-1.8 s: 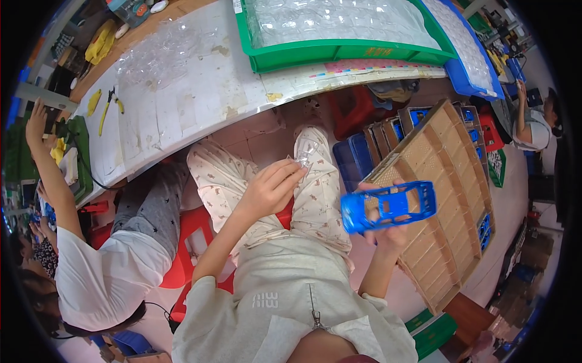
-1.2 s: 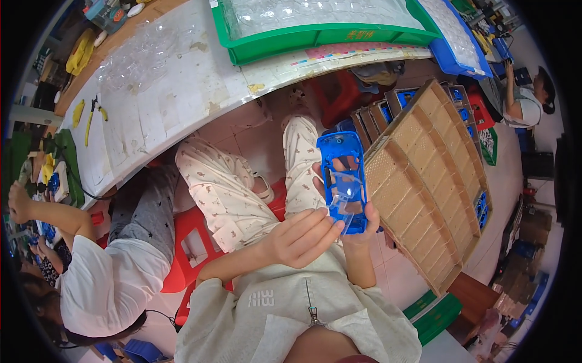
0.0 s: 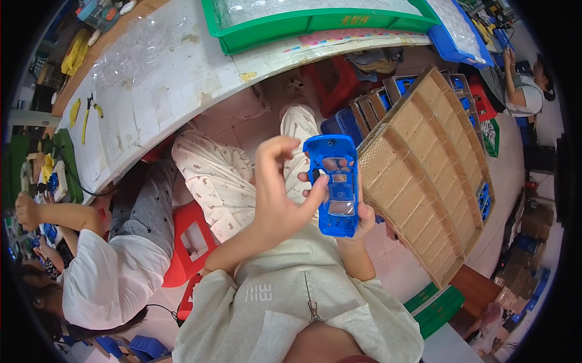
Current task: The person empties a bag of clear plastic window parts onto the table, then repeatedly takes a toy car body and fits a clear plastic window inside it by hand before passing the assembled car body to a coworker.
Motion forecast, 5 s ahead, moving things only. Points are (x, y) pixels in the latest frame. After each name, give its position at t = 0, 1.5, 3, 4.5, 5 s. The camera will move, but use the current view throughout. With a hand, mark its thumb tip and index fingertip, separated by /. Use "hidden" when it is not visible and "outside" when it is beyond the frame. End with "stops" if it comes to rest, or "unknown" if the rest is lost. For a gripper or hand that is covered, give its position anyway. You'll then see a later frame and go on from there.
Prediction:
blue toy car body: (334, 185) (315, 175) (314, 168) (87, 149) (84, 154)
clear plastic window part: (338, 189) (316, 177) (314, 168) (88, 150) (84, 154)
left hand: (319, 173)/(306, 152) (316, 164)/(312, 152) (318, 178)/(317, 161) (94, 140)/(83, 151) (119, 93)/(114, 92)
right hand: (361, 204)/(340, 155) (323, 168)/(318, 157) (319, 177)/(317, 155) (259, 187)/(253, 161) (285, 182)/(281, 162)

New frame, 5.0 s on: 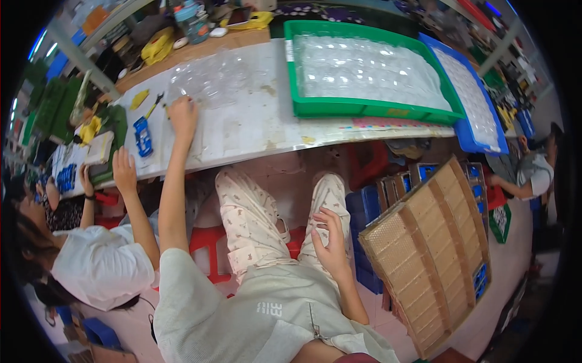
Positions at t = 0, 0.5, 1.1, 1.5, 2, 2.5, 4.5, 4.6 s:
clear plastic window part: hidden hidden hidden (208, 114) (292, 191) (297, 189) (377, 211) (378, 212)
left hand: (194, 104)/(190, 100) (201, 119)/(200, 115) (203, 130)/(200, 125) (212, 124)/(210, 118) (282, 212)/(285, 206) (290, 213)/(295, 205) (354, 229)/(365, 226) (356, 229)/(367, 226)
right hand: (315, 231)/(316, 215) (322, 230)/(322, 217) (305, 227)/(302, 215) (306, 229)/(303, 218) (307, 230)/(304, 220) (318, 225)/(317, 214) (477, 282)/(483, 286) (478, 283)/(482, 288)

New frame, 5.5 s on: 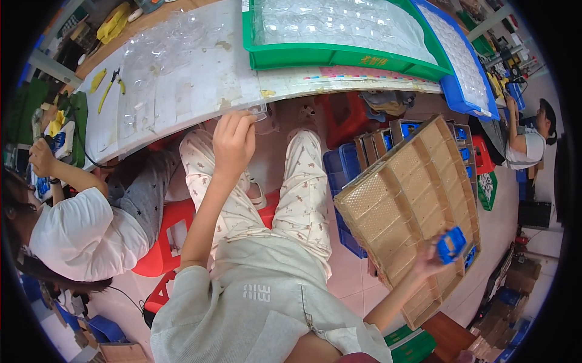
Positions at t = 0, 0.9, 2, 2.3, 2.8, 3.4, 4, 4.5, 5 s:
blue toy car body: (451, 245) (298, 179) (306, 182) (304, 183) (298, 191) (304, 191) (305, 191) (305, 189) (297, 181)
clear plastic window part: (256, 113) (299, 194) (307, 190) (308, 187) (300, 192) (305, 191) (306, 191) (306, 190) (298, 181)
left hand: (252, 125)/(253, 119) (292, 235)/(299, 235) (291, 230)/(298, 224) (308, 233)/(307, 212) (299, 188)/(296, 177) (302, 189)/(295, 181) (303, 191)/(302, 180) (304, 185)/(304, 175) (295, 176)/(294, 170)
right hand: (456, 267)/(454, 230) (347, 202)/(326, 169) (335, 209)/(324, 176) (333, 210)/(324, 176) (308, 213)/(309, 183) (312, 191)/(308, 184) (311, 191)/(312, 188) (313, 190)/(316, 187) (304, 199)/(304, 187)

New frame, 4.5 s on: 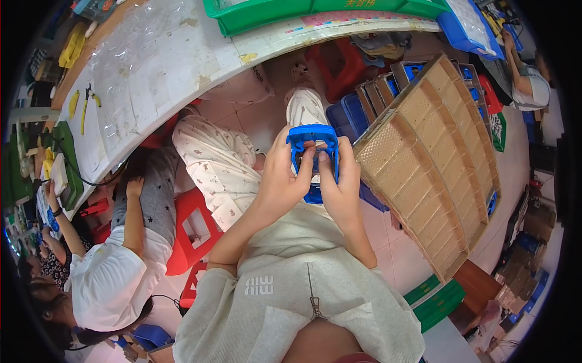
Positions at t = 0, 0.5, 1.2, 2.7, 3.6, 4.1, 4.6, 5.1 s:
blue toy car body: (314, 162) (302, 152) (294, 153) (79, 148) (79, 148) (79, 148) (79, 148) hidden
clear plastic window part: (315, 163) (303, 152) (295, 152) (78, 149) hidden hidden hidden hidden
blue toy car body: (492, 202) (492, 202) (492, 202) (492, 202) (488, 199) (490, 197) (498, 191) (427, 166)
clear plastic window part: hidden hidden hidden (175, 89) (213, 75) (248, 86) (248, 82) (268, 104)
left hand: (312, 150)/(310, 139) (300, 142)/(297, 136) (308, 159)/(305, 147) (190, 97)/(177, 90) (214, 93)/(216, 89) (239, 107)/(253, 94) (243, 100)/(252, 87) (267, 134)/(278, 121)
right hand: (323, 154)/(325, 150) (315, 165)/(313, 152) (313, 162)/(308, 153) (288, 170)/(282, 154) (485, 201)/(485, 207) (487, 200)/(488, 206) (502, 197)/(499, 201) (441, 169)/(423, 152)

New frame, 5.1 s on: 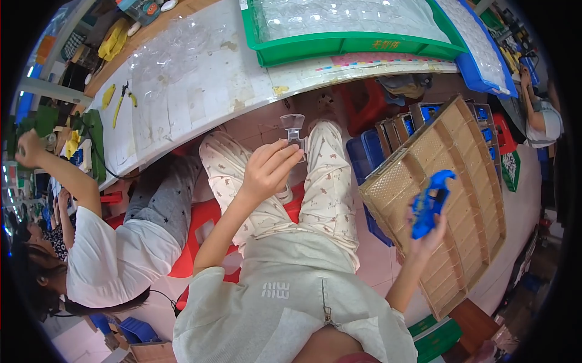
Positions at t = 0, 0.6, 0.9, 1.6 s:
blue toy car body: (431, 203) (349, 182) (341, 188) (330, 191)
clear plastic window part: (293, 134) (346, 199) (342, 198) (334, 193)
left hand: (288, 161)/(300, 150) (330, 235)/(343, 234) (326, 221)/(342, 218) (320, 172)/(314, 155)
right hand: (443, 207)/(429, 190) (375, 194)/(345, 163) (366, 200)/(352, 166) (356, 204)/(343, 169)

